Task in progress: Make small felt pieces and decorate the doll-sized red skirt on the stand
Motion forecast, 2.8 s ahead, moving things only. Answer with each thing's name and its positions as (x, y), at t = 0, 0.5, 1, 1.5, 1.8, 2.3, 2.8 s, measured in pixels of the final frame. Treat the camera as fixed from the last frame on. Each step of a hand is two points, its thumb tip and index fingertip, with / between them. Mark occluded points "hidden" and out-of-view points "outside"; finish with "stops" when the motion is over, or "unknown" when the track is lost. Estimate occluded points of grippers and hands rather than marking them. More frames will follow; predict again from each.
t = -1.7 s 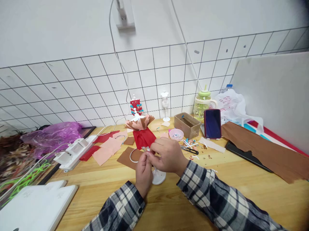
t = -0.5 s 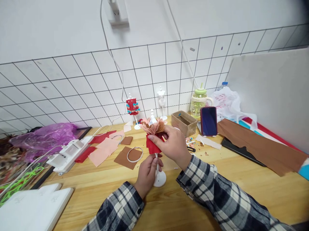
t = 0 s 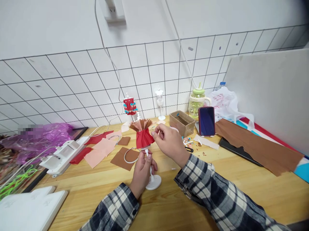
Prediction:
white mini mannequin stand with red skirt and peach-brown ruffle: (145, 144) (149, 146) (146, 147) (146, 143) (144, 138) (151, 127) (148, 127)
left hand: (151, 154)/(152, 154) (153, 158)/(155, 156) (152, 159)/(155, 160) (151, 154)/(154, 158) (148, 145)/(151, 149) (154, 134)/(156, 139) (152, 138)/(152, 137)
right hand: (154, 133)/(157, 135) (152, 135)/(157, 139) (149, 137)/(156, 139) (155, 139)/(160, 144) (167, 161)/(170, 164) (166, 165)/(169, 165) (173, 157)/(171, 158)

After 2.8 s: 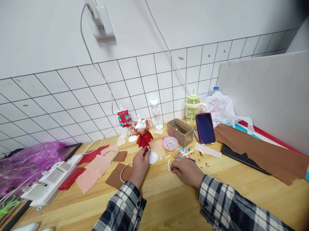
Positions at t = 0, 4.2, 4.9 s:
medium brown felt rectangle: (119, 176) (137, 172) (134, 182)
thin white tape ring: (128, 173) (135, 165) (117, 166)
left hand: (150, 151)/(151, 149) (132, 172)/(133, 172) (121, 168)/(121, 164)
right hand: (174, 171)/(172, 172) (188, 207)/(184, 208) (143, 192)/(143, 183)

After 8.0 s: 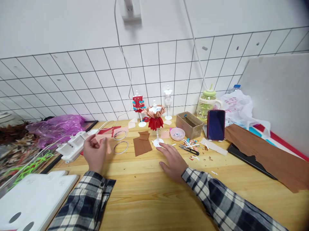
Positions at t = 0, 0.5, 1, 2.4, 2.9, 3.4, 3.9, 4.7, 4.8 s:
large peach-pink felt sheet: (103, 142) (164, 161) (158, 153) (151, 160) (143, 154) (142, 156) (145, 155) (152, 160) (153, 161)
black thread snips: (190, 150) (190, 150) (190, 150) (190, 149) (189, 147) (195, 142) (170, 150) (168, 154) (168, 154)
left hand: (107, 139)/(97, 135) (157, 173)/(164, 168) (136, 150)/(153, 152) (153, 165)/(157, 157) (152, 164)/(152, 152) (150, 162)/(151, 151) (155, 164)/(156, 152) (152, 161)/(153, 151) (151, 162)/(158, 159)
right hand: (162, 162)/(157, 148) (164, 165)/(163, 156) (173, 156)/(170, 155) (194, 146)/(194, 147) (190, 149)/(188, 148) (198, 141)/(193, 137) (167, 150)/(166, 152) (161, 155)/(161, 147) (160, 155)/(160, 148)

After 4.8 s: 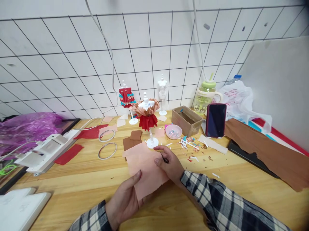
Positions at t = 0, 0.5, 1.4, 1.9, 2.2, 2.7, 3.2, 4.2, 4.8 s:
large peach-pink felt sheet: (146, 168) (125, 158) (136, 164) (136, 164) (136, 164) (135, 163) (136, 164) (137, 165) (138, 166)
black thread snips: (164, 158) (162, 154) (152, 171) (152, 171) (152, 172) (152, 171) (154, 174) (152, 172) (152, 173)
left hand: (142, 172)/(151, 165) (133, 160)/(134, 150) (147, 173)/(145, 172) (147, 173)/(147, 174) (148, 174)/(148, 172) (147, 173)/(146, 172) (147, 175)/(149, 175) (149, 176)/(150, 182) (150, 178)/(150, 185)
right hand: (154, 161)/(154, 151) (162, 152)/(156, 157) (153, 168)/(154, 181) (152, 168)/(155, 181) (152, 168)/(155, 180) stops

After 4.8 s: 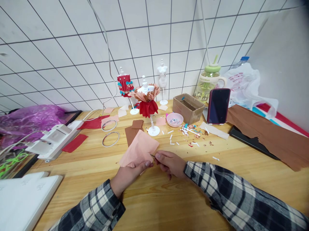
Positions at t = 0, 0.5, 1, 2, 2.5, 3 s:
left hand: (152, 161)/(152, 168) (155, 164)/(153, 164) (140, 151)/(143, 146) (145, 153)/(142, 147) (145, 153)/(142, 144) (150, 158)/(150, 157)

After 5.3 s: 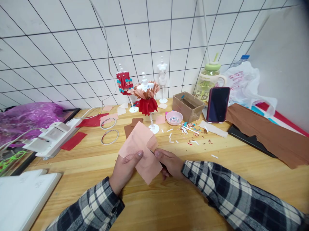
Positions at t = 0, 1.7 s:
left hand: (144, 152)/(146, 149) (143, 150)/(138, 138)

